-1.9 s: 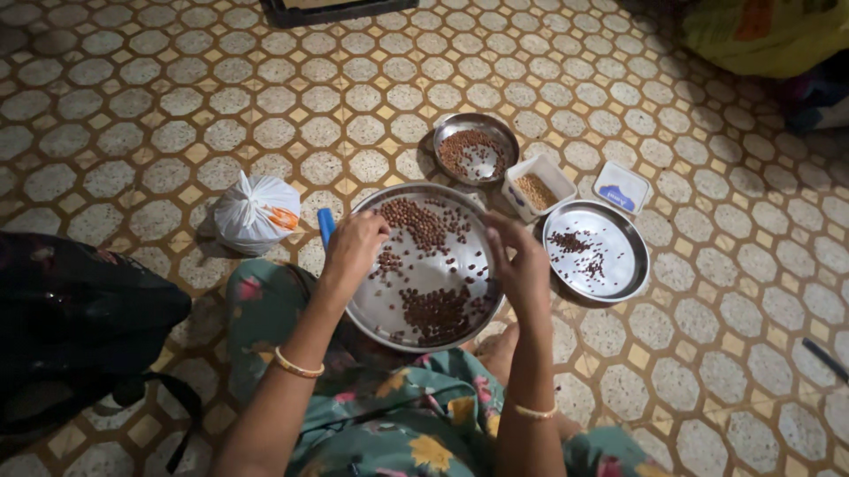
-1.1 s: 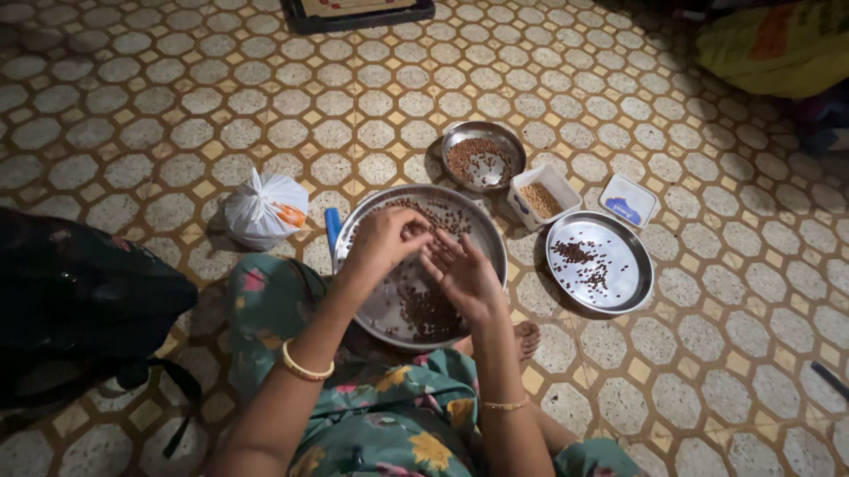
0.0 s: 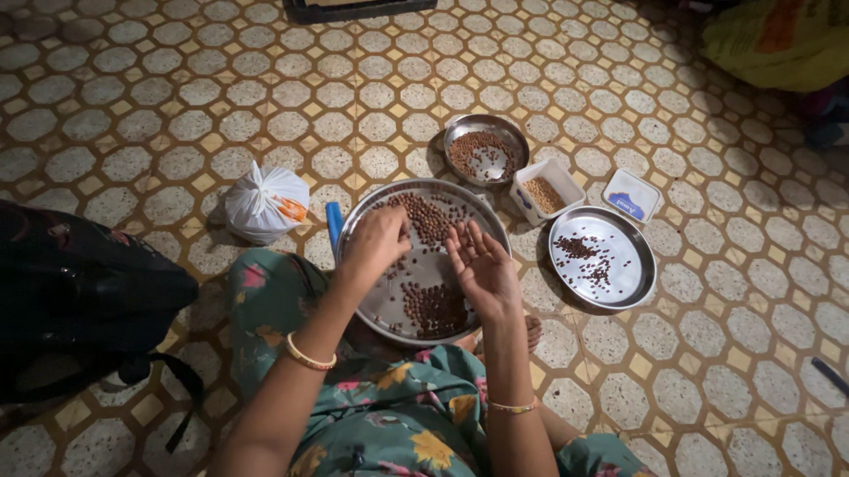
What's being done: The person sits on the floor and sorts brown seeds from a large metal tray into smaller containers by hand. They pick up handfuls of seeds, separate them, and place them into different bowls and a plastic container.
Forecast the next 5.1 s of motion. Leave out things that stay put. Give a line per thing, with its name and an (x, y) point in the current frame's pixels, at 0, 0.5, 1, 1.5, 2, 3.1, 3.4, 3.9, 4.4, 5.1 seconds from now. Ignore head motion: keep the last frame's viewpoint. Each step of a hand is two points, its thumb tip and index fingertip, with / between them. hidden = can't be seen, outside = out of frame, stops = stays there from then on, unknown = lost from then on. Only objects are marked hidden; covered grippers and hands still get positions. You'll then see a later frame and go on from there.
handful of brown seeds: (470, 250) (465, 251) (470, 251) (448, 257) (463, 252) (466, 254) (460, 255) (455, 257) (468, 253) (457, 254)
left hand: (406, 244)/(401, 235) (423, 242)/(421, 233) (405, 249)/(400, 245) (404, 240)/(402, 237) (377, 223)/(392, 206) (396, 229)/(393, 222) (400, 231)/(394, 222) (414, 221)/(413, 217) (409, 225)/(409, 218) (394, 245)/(387, 242)
right hand: (486, 235)/(470, 224) (482, 236)/(466, 226) (486, 233)/(469, 223) (463, 241)/(444, 232) (481, 237)/(461, 227) (482, 237)/(464, 226) (473, 238)/(458, 228) (471, 243)/(452, 233) (483, 238)/(465, 227) (470, 238)/(453, 228)

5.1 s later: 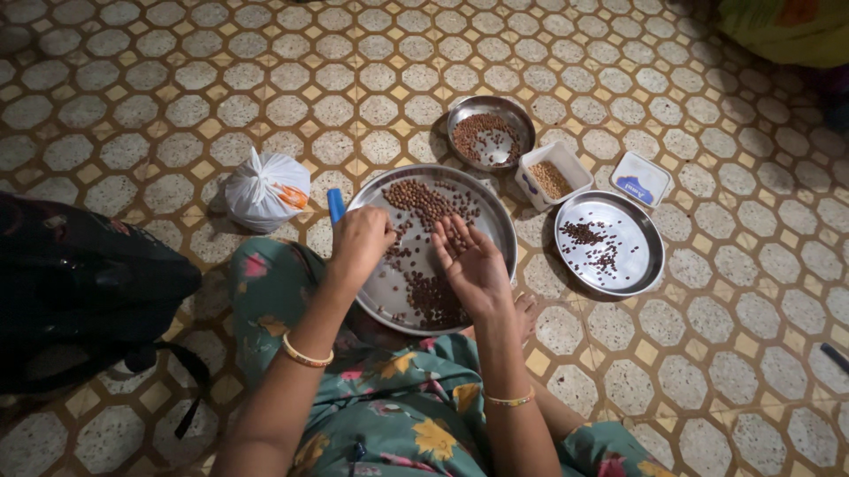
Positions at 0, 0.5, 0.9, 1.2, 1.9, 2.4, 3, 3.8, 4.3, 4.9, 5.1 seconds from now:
handful of brown seeds: (458, 244) (456, 242) (436, 250) (453, 244) (459, 240) (454, 243) (493, 231) (515, 229) stops
left hand: (394, 234)/(387, 231) (377, 248)/(374, 243) (410, 235)/(407, 226) (393, 236)/(387, 232) (391, 259)/(389, 253) (407, 221)/(381, 188) (431, 263)/(403, 213) (468, 209)/(478, 190) (465, 211)/(469, 203) (475, 214)/(475, 204) (476, 215)/(475, 207)
right hand: (472, 228)/(454, 217) (471, 225)/(453, 215) (451, 231)/(429, 223) (468, 226)/(447, 216) (476, 225)/(456, 214) (467, 224)/(444, 215) (516, 219)/(498, 205) (535, 219)/(522, 203) (539, 217)/(529, 202) stops

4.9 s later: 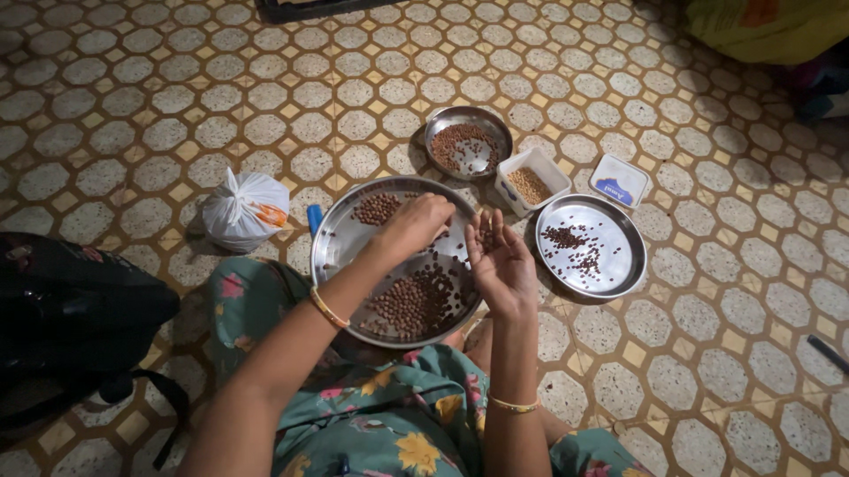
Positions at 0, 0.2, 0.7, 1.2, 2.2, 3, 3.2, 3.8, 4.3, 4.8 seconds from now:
handful of brown seeds: (488, 238) (487, 238) (487, 241) (470, 248) (449, 253) (462, 252) (462, 252) (449, 256) stops
left hand: (445, 227)/(444, 217) (446, 228)/(445, 220) (444, 232)/(448, 223) (453, 219)/(452, 212) (434, 211)/(437, 201) (388, 235)/(389, 229) (388, 235)/(386, 233) (405, 241)/(402, 236) (387, 239)/(386, 226) (382, 233)/(381, 231)
right hand: (508, 229)/(497, 213) (507, 229)/(497, 214) (508, 229)/(498, 216) (493, 232)/(473, 220) (469, 238)/(448, 226) (481, 238)/(465, 225) (481, 237)/(464, 225) (467, 240)/(446, 229) stops

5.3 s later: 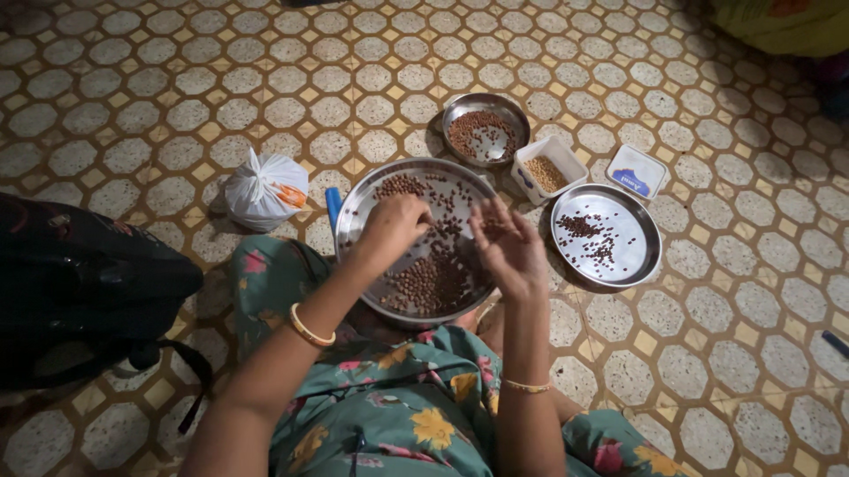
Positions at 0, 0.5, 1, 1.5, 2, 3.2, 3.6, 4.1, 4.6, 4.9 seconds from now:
handful of brown seeds: (494, 228) (500, 228) (474, 230) (507, 223) (497, 226) (489, 227) (483, 225) (499, 226) (485, 228) (489, 228)
left hand: (426, 227)/(425, 223) (427, 229)/(425, 222) (460, 218)/(453, 206) (438, 221)/(433, 216) (440, 227)/(436, 218) (440, 206)/(442, 197) (472, 207)/(468, 201) (449, 215)/(443, 209) (440, 182)/(443, 182) (444, 197)/(439, 186)
right hand: (512, 213)/(493, 204) (523, 215)/(506, 201) (494, 212)/(475, 204) (532, 211)/(516, 197) (519, 212)/(502, 199) (512, 212)/(492, 201) (508, 212)/(491, 201) (522, 213)/(502, 200) (508, 214)/(487, 201) (512, 213)/(493, 200)

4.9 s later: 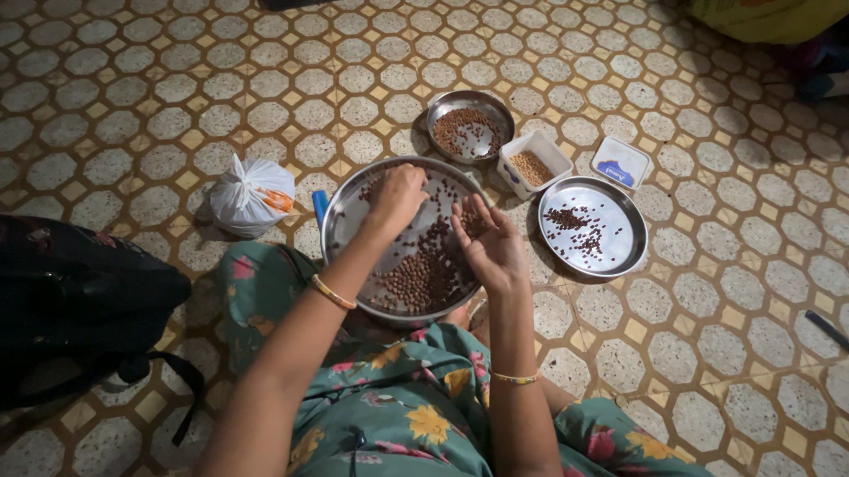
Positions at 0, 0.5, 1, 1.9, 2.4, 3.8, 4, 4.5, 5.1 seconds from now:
large round steel tray: (406, 240) (406, 240) (406, 240) (410, 218) (410, 220) (422, 250) stops
handful of brown seeds: (472, 224) (475, 221) (455, 223) hidden hidden hidden hidden hidden hidden
left hand: (427, 195)/(421, 184) (424, 196)/(421, 192) (451, 206)/(449, 197) (382, 205)/(376, 191) (380, 205)/(376, 194) (393, 167)/(393, 160) (414, 185)/(416, 185) (418, 194)/(416, 191) (363, 208)/(357, 189)
right hand: (494, 207)/(475, 196) (497, 206)/(478, 195) (472, 207)/(453, 197) (499, 182)/(498, 181) (512, 90)/(513, 93) (443, 225)/(434, 205) (452, 221)/(449, 208) (454, 238)/(450, 228) (470, 232)/(451, 240)

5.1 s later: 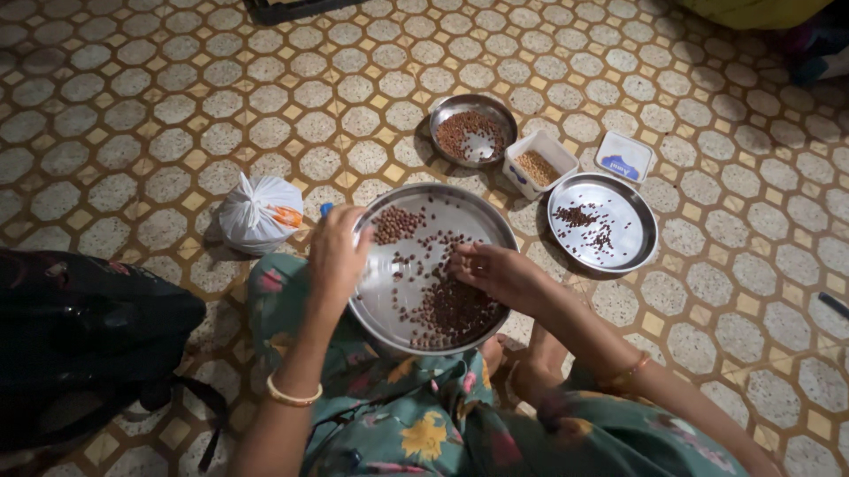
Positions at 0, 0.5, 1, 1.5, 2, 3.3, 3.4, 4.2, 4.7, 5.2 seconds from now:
large round steel tray: (432, 269) (426, 260) (418, 260) stops
left hand: (370, 227)/(362, 209) (349, 217)/(350, 194) (397, 266)/(387, 262) (413, 223)/(409, 220) (417, 225)/(419, 224) (412, 322)/(408, 316) (410, 320)/(406, 315) (398, 296)/(391, 288) (406, 282)/(400, 279) (446, 277)/(441, 268)
right hand: (477, 244)/(459, 253) (476, 247)/(457, 253) (477, 246)/(458, 252) (474, 244)/(457, 253) (476, 244)/(458, 252) (495, 237)/(475, 249) (496, 238)/(475, 250) (497, 241)/(473, 251) (496, 245)/(473, 254) (472, 259)/(449, 269)

